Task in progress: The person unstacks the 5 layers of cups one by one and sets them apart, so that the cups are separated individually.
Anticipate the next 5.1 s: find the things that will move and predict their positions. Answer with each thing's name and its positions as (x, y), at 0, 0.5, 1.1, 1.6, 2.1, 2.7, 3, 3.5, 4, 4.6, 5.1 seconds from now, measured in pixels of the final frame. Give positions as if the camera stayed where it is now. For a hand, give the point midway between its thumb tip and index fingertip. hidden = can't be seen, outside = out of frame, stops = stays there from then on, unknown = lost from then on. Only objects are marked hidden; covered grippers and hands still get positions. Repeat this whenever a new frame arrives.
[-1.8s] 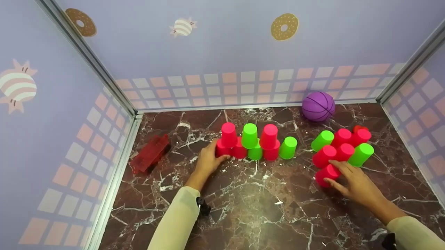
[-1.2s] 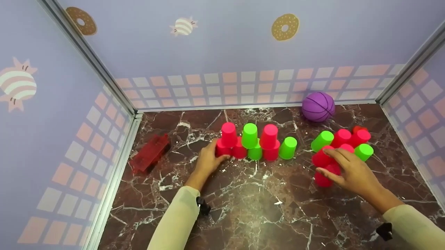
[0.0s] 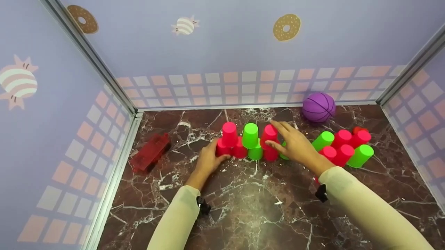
red plastic cup: (269, 136) (270, 135) (285, 137) (307, 143) (331, 152) (357, 162) (355, 167) (352, 171) stops
right hand: (266, 129) (266, 128) (282, 129) (305, 135) (329, 143) (351, 152) (350, 159) (344, 165) (343, 156) (295, 130) (255, 128)

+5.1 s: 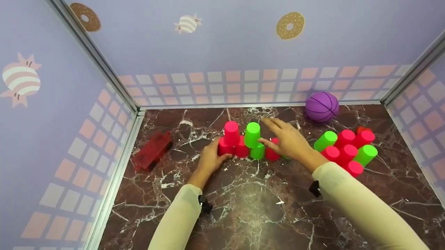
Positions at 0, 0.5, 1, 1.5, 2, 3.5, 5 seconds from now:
green plastic cup: (252, 135) (252, 135) (256, 134) (276, 133) (307, 141) (378, 160) (372, 174)
right hand: (258, 127) (249, 128) (253, 127) (272, 127) (303, 134) (374, 151) (368, 167)

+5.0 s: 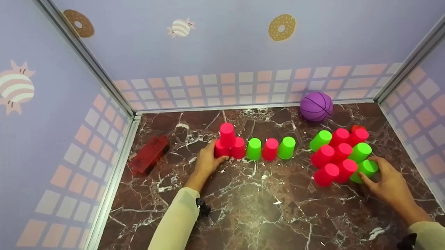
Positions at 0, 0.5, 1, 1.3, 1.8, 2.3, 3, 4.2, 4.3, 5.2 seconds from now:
red plastic cup: (227, 135) (227, 135) (227, 135) (227, 135) (227, 135) (227, 135) (226, 136) (237, 138) (243, 140) (302, 170)
right hand: (363, 164) (363, 157) (345, 142) (321, 133) (279, 126) (242, 127) (222, 129) (232, 135) (239, 137) (299, 166)

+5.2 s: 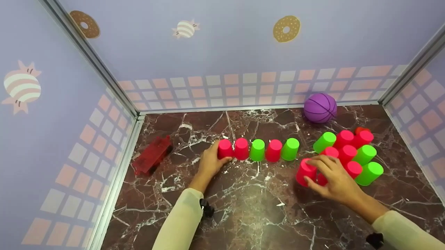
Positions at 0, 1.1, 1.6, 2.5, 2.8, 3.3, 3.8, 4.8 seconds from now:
red plastic cup: (306, 172) (337, 196) (337, 195) (333, 197) stops
green plastic cup: (290, 149) (290, 149) (290, 149) (290, 149) (290, 149) (293, 145) (300, 142) (304, 139)
right hand: (304, 168) (337, 191) (337, 192) (302, 144) (288, 141) (291, 137) (300, 133) (278, 136)

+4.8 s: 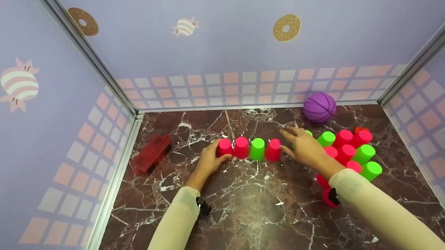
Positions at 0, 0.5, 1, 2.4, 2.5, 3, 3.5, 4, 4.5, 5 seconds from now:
red plastic cup: (273, 150) (271, 151) (282, 155) (303, 158) (303, 158) (305, 155) stops
green plastic cup: (257, 149) (257, 149) (257, 149) (257, 149) (257, 149) (257, 149) (257, 149) (256, 149) (256, 150) (277, 166)
right hand: (278, 136) (267, 142) (279, 145) (301, 146) (301, 146) (287, 142) (261, 140) (252, 143) (253, 142) (274, 158)

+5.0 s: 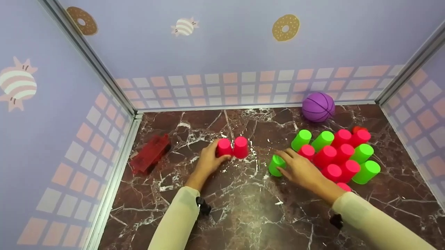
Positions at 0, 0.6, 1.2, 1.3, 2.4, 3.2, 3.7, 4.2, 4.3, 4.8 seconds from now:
green plastic cup: (277, 165) (308, 175) (306, 175) stops
red plastic cup: (240, 147) (240, 147) (240, 147) (240, 147) (240, 147) (239, 148) (257, 143) (277, 138) stops
right hand: (274, 157) (303, 168) (302, 167) (302, 167) (245, 141) (236, 141) (255, 135) (275, 128) stops

